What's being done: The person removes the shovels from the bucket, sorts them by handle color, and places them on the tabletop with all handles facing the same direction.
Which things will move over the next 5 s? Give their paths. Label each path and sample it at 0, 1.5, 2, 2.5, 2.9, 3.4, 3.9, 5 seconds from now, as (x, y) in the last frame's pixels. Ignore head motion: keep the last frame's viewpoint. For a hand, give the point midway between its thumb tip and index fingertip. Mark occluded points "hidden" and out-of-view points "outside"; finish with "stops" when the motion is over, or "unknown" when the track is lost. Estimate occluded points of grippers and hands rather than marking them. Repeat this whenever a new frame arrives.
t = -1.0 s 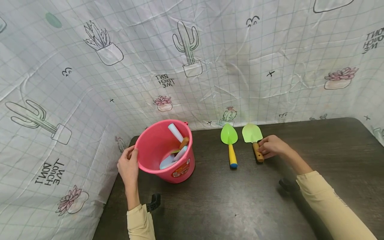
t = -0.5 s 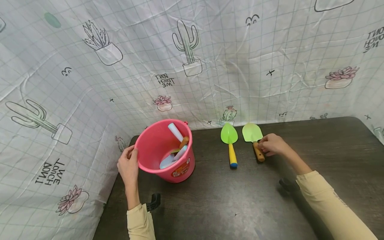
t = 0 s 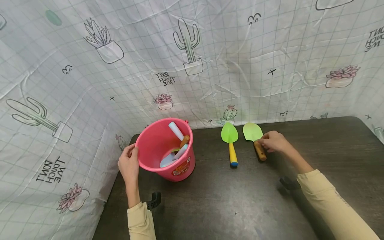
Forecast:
right hand: (264, 142) (253, 136) (247, 135) (240, 136) (231, 133) (220, 133) (209, 136) (194, 138)

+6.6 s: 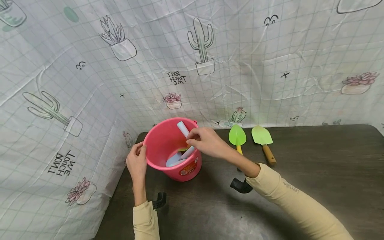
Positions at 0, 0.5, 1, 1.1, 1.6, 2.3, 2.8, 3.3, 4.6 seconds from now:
right hand: (194, 142) (193, 141) (193, 141) (192, 141) (189, 138) (183, 134) (182, 136) (183, 134) (186, 139)

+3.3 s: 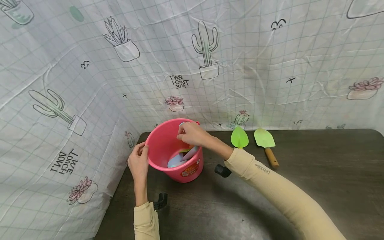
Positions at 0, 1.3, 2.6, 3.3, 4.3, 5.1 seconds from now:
bright green shovel with wooden handle: (187, 149) (187, 149) (184, 153) (184, 151) (180, 147) (178, 147)
right hand: (185, 137) (188, 141) (190, 149) (191, 144) (191, 142) (187, 142)

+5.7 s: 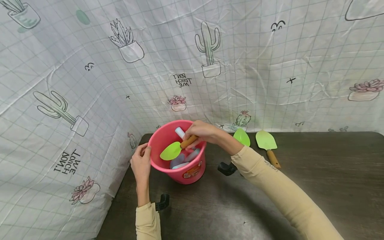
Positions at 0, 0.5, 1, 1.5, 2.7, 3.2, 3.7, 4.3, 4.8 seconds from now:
bright green shovel with wooden handle: (181, 145) (182, 140) (184, 136) (184, 134) (195, 122) (204, 118) (211, 113) (222, 109) (229, 106)
right hand: (190, 138) (193, 132) (196, 130) (197, 128) (210, 117) (216, 117) (223, 114) (232, 109) (239, 106)

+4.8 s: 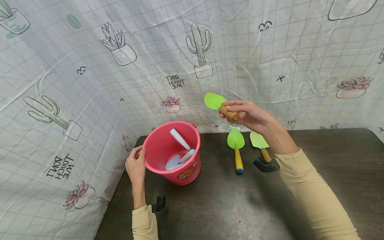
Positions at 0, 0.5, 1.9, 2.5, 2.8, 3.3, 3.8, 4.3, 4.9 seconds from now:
bright green shovel with wooden handle: (221, 107) (228, 106) (247, 103) (258, 104) (262, 106) (269, 108) (275, 112) (280, 115) (287, 122)
right hand: (231, 107) (237, 105) (259, 104) (269, 106) (272, 108) (280, 112) (285, 115) (290, 119) (297, 126)

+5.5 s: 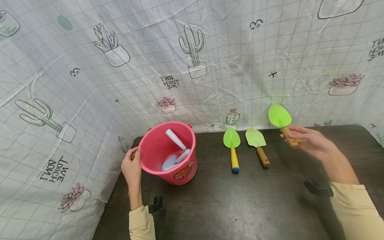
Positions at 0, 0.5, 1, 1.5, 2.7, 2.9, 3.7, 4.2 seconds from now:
bright green shovel with wooden handle: (284, 127) (285, 134) (285, 137) (286, 139) (286, 146) stops
right hand: (293, 131) (294, 139) (295, 141) (295, 142) (292, 151) (292, 152) (292, 152) (295, 146)

